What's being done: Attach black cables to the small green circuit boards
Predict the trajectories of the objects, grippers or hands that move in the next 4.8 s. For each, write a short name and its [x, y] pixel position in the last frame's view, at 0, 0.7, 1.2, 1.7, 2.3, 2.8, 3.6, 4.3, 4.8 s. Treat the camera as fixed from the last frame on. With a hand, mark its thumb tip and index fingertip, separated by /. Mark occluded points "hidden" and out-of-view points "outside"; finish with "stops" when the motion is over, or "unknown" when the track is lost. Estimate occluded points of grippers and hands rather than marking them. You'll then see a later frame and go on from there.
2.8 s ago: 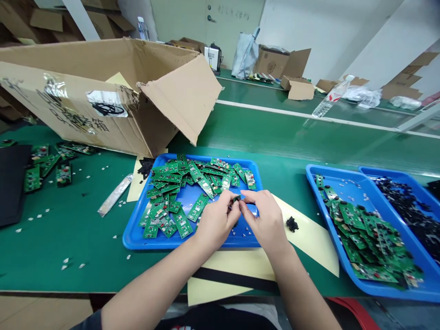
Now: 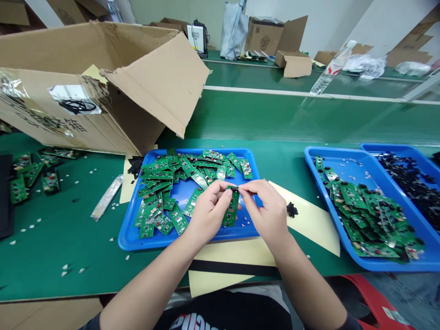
small green circuit board: [230, 207] [232, 200] [234, 193] [234, 190] [234, 193] [232, 196] [239, 198] [233, 201] [233, 204]
thin black strip: [238, 189] [262, 195] [249, 191] [252, 191] [242, 197] [241, 198] [254, 197] [247, 190] [250, 195]
left hand: [236, 190]/[238, 191] [240, 200]/[248, 199] [236, 198]/[245, 190] [235, 196]/[243, 181] [230, 195]/[238, 189] [233, 195]/[237, 189] [238, 199]/[251, 184] [233, 192]/[244, 196] [237, 196]/[240, 212]
right hand: [245, 190]/[238, 194] [324, 183]/[295, 152] [256, 187]/[246, 197] [247, 193]/[241, 192] [244, 205]/[237, 191] [244, 201]/[243, 199] [244, 194]/[241, 197] [247, 191]/[243, 195] [249, 192]/[241, 197]

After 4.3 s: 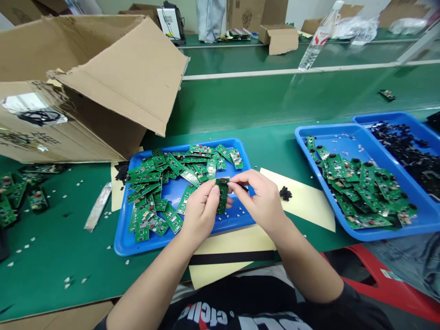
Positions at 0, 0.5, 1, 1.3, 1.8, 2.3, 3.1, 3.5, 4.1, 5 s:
small green circuit board: [221, 196] [221, 199] [224, 191] [225, 188] [222, 189] [225, 189] [224, 194] [218, 194] [223, 189] hidden
thin black strip: [234, 183] [236, 187] [247, 184] [233, 187] [229, 190] [229, 186] [229, 188] [232, 169] hidden hidden
left hand: [220, 186]/[232, 189] [224, 190]/[229, 205] [231, 198]/[235, 179] [221, 191]/[228, 181] [225, 193]/[224, 182] [227, 199]/[229, 172] [225, 193]/[231, 185] [213, 185]/[216, 174] [214, 180]/[215, 178] [225, 191]/[228, 181]
right hand: [233, 184]/[230, 188] [236, 185]/[229, 191] [277, 163]/[260, 160] [231, 193]/[228, 182] [231, 195]/[226, 185] [229, 191]/[231, 194] [232, 191]/[231, 197] [231, 188]/[232, 167] [229, 191]/[231, 149] [287, 183]/[280, 184]

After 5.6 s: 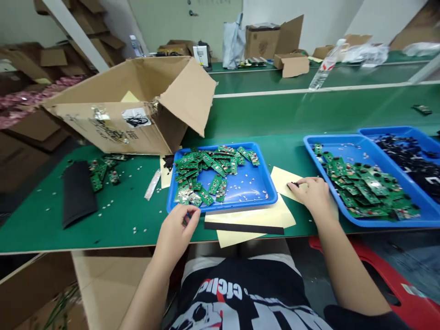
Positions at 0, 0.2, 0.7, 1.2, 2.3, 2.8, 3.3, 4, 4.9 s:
thin black strip: hidden hidden hidden hidden [243, 219] [319, 213] [292, 192] [259, 166] [256, 169]
small green circuit board: hidden hidden hidden hidden hidden hidden hidden [217, 171] [247, 177]
left hand: [201, 211]/[201, 214] [206, 227]/[200, 224] [217, 224]/[209, 220] [220, 229]/[213, 219] [214, 228]/[216, 218] [244, 248]/[242, 220] [237, 229]/[233, 213] [222, 172]/[221, 169] [247, 169]/[249, 165]
right hand: [289, 185]/[296, 186] [287, 184]/[297, 186] [299, 185]/[301, 189] [294, 186]/[290, 180] [252, 209]/[251, 211] [342, 195]/[340, 193] unknown

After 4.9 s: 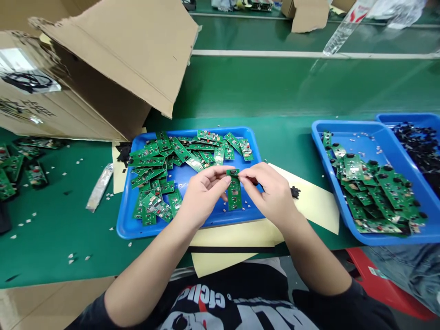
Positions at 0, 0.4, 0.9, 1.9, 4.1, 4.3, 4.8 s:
thin black strip: [247, 179] [247, 180] [246, 181] [250, 174] [251, 174] [232, 186] [223, 188]
small green circuit board: [234, 191] [232, 191] [233, 191] [229, 192] [219, 186] [220, 189] [200, 194]
left hand: [234, 178]/[238, 171] [232, 178]/[237, 171] [232, 178]/[238, 172] [233, 175]/[236, 172] [224, 188]/[227, 182] [221, 191]/[225, 188] [222, 194]/[214, 183]
right hand: [244, 178]/[237, 181] [242, 179]/[236, 182] [241, 179]/[237, 184] [247, 177]/[241, 169] unknown

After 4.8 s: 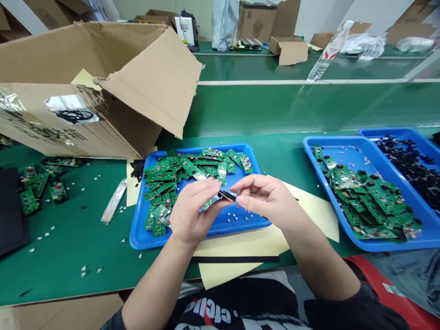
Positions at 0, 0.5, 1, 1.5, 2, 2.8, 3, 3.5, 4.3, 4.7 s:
thin black strip: [230, 195] [233, 199] [238, 201] [242, 196] [234, 190] [240, 190] [242, 198] [268, 186] [249, 201] [247, 194]
small green circuit board: [212, 201] [215, 202] [223, 188] [230, 197] [228, 192] [226, 204] [228, 211] [229, 200] [229, 187] [222, 185]
left hand: [230, 201]/[224, 190] [231, 200]/[227, 197] [222, 194]/[229, 199] [230, 205]/[237, 207] [226, 195]/[233, 174] [230, 186]/[241, 190] [237, 197]/[238, 221] [236, 203]/[244, 197] [223, 191]/[235, 183] [218, 190]/[231, 185]
right hand: [235, 201]/[231, 195] [238, 208]/[241, 207] [241, 202]/[243, 203] [244, 197]/[244, 202] [232, 193]/[232, 193] [242, 190]/[238, 193] [242, 198]/[244, 201] [305, 168]/[311, 142] [240, 191]/[231, 187] [255, 190]/[237, 187]

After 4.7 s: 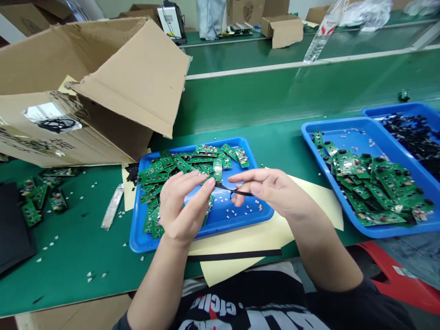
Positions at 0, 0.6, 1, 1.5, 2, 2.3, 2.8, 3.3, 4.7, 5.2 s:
thin black strip: [237, 192] [231, 192] [232, 194] [237, 188] [267, 158] [245, 172] hidden hidden hidden hidden
small green circuit board: [212, 184] [222, 192] [224, 193] [225, 193] [228, 200] [224, 195] hidden hidden hidden hidden
small green circuit board: hidden hidden hidden hidden hidden hidden hidden [204, 207] [216, 190] [219, 197]
left hand: [209, 189]/[219, 184] [215, 192]/[225, 188] [222, 195]/[229, 189] [223, 196]/[229, 175] [223, 192]/[228, 179] [221, 184]/[219, 173] [219, 183]/[209, 164] [211, 215]/[200, 211] [218, 185]/[215, 178] [218, 185]/[222, 179]
right hand: [244, 188]/[228, 184] [233, 193]/[230, 191] [232, 195]/[235, 196] [230, 189]/[229, 194] [252, 169]/[249, 177] [236, 186]/[239, 170] [288, 184]/[294, 168] [396, 165]/[434, 166] [227, 179]/[211, 164] [226, 182]/[215, 179]

